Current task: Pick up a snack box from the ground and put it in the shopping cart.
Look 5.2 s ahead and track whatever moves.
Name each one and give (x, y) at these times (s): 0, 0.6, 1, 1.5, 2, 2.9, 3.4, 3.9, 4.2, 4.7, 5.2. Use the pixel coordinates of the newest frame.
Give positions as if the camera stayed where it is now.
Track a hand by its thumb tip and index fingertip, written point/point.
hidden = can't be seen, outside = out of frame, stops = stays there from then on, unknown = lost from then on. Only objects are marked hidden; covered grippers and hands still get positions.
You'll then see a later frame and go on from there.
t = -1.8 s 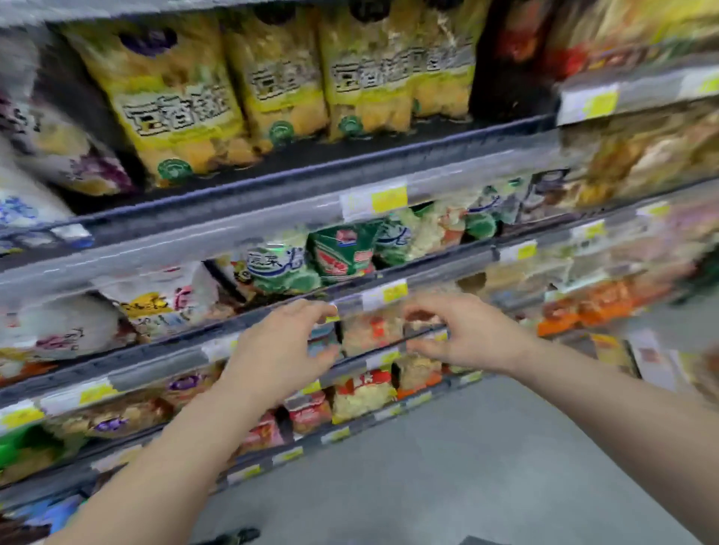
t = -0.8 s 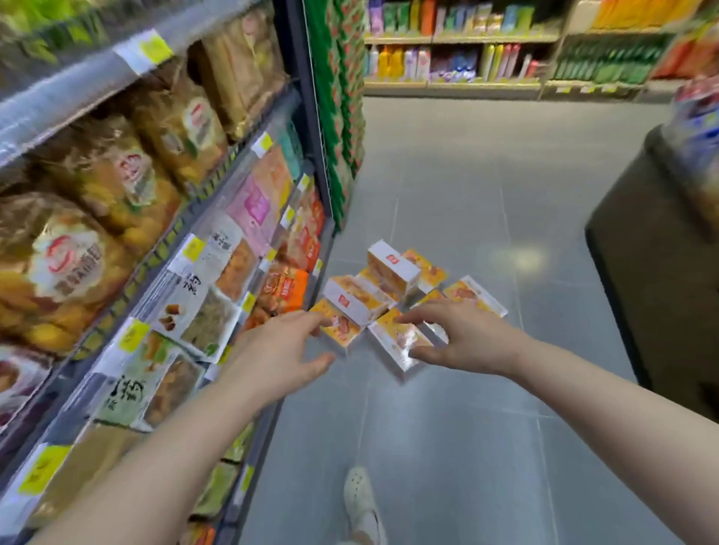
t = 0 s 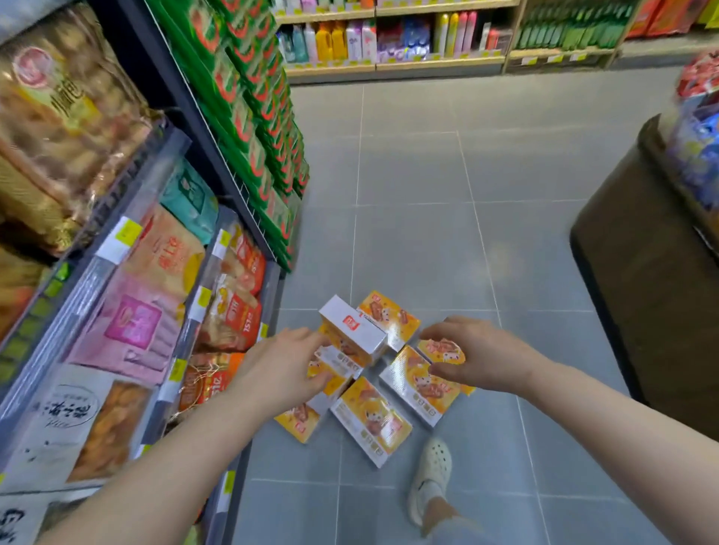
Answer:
yellow and white snack box: (353, 328) (353, 328) (353, 328) (350, 328) (355, 315) (296, 108) (348, 69) (265, 331) outside hidden hidden
left hand: (337, 357)/(339, 321) (351, 290)/(353, 270) (326, 314)/(337, 290) (338, 325)/(350, 298) (334, 330)/(336, 293) (241, 141)/(252, 48) (293, 109)/outside (267, 491)/(77, 314) unknown
right hand: (424, 363)/(412, 330) (423, 284)/(415, 269) (389, 323)/(391, 304) (357, 348)/(367, 316) (377, 331)/(366, 294) (369, 134)/(310, 54) (459, 79)/outside (395, 248)/(238, 229) unknown

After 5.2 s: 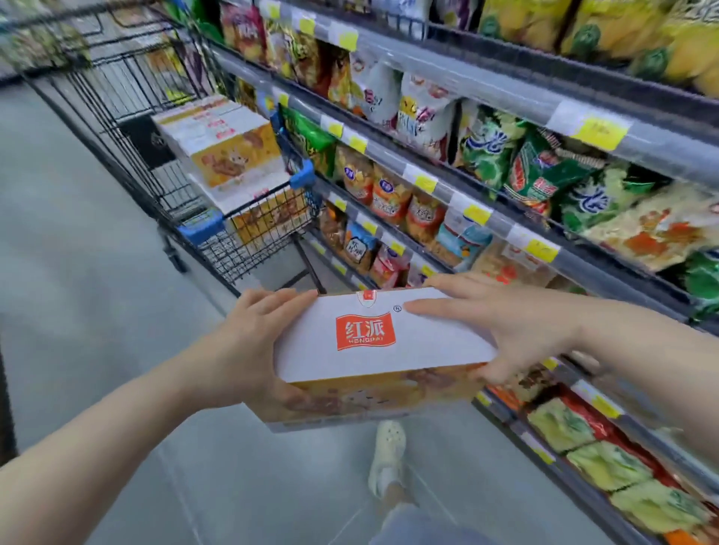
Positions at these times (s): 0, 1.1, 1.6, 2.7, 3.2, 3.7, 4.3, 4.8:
yellow and white snack box: (376, 354) (271, 122) (230, 117) (245, 149) (239, 143) (239, 143) hidden hidden
left hand: (312, 402)/(324, 282) (239, 132)/(232, 100) (211, 134)/(196, 95) (229, 185)/(210, 168) (236, 130)/(229, 121) (316, 105)/(329, 104) (572, 306)/(610, 305) outside
right hand: (466, 378)/(397, 298) (321, 133)/(284, 95) (270, 122)/(241, 95) (283, 135)/(249, 127) (277, 126)/(273, 105) (354, 122)/(364, 99) (594, 371)/(667, 353) unknown

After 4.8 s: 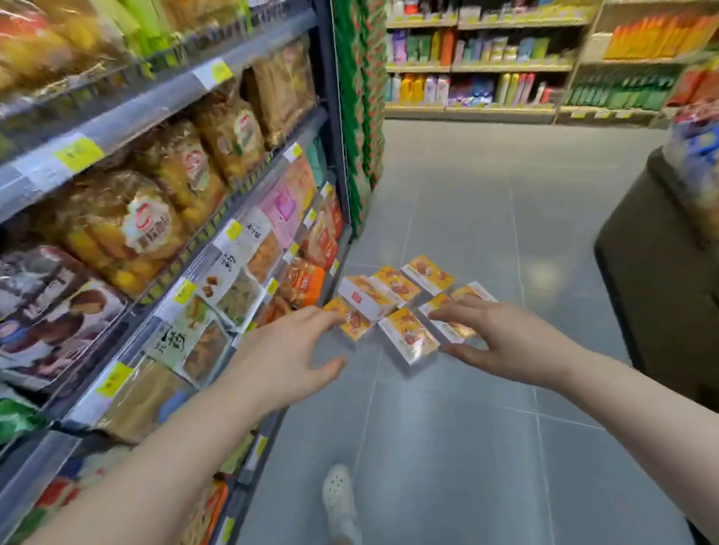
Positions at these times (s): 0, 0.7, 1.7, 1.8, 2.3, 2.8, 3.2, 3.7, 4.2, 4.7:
yellow and white snack box: (474, 298) (474, 298) (474, 298) (474, 298) (474, 298) (483, 303) (497, 285) (516, 203) (504, 149) (476, 164)
left hand: (359, 351)/(358, 304) (414, 196)/(424, 183) (501, 209)/(499, 206) (493, 225)/(492, 222) (466, 285)/(463, 278) (464, 296)/(460, 292) (483, 278)/(476, 270) (496, 211)/(484, 186) (480, 163)/(468, 131) (468, 198)/(427, 159)
right hand: (438, 340)/(413, 307) (474, 217)/(471, 205) (560, 230)/(551, 228) (549, 243)/(542, 240) (503, 312)/(508, 309) (486, 319)/(495, 318) (515, 295)/(521, 293) (527, 214)/(547, 199) (534, 157)/(534, 124) (521, 150)/(478, 136)

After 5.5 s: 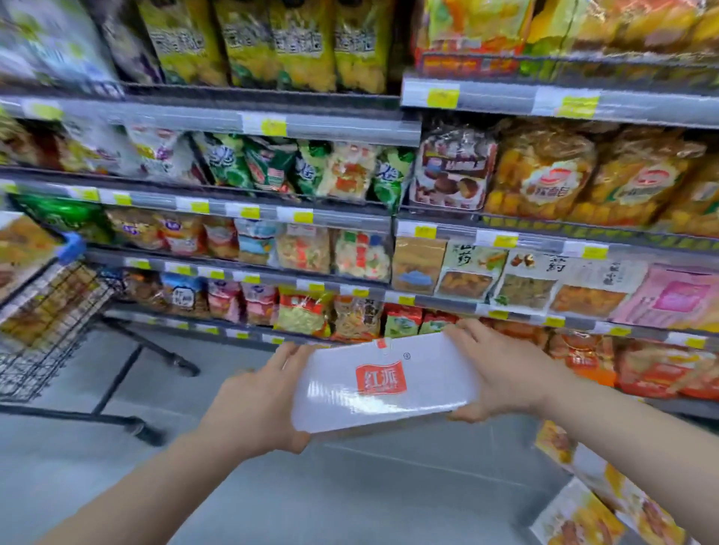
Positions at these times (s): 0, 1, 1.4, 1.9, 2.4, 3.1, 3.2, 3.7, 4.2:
yellow and white snack box: (384, 382) (85, 240) outside outside outside outside outside outside outside
left hand: (315, 422)/(314, 336) (64, 283)/(26, 261) outside outside outside outside outside outside outside
right hand: (442, 412)/(431, 319) (143, 239)/(114, 212) (60, 216)/(15, 187) outside outside outside outside outside outside

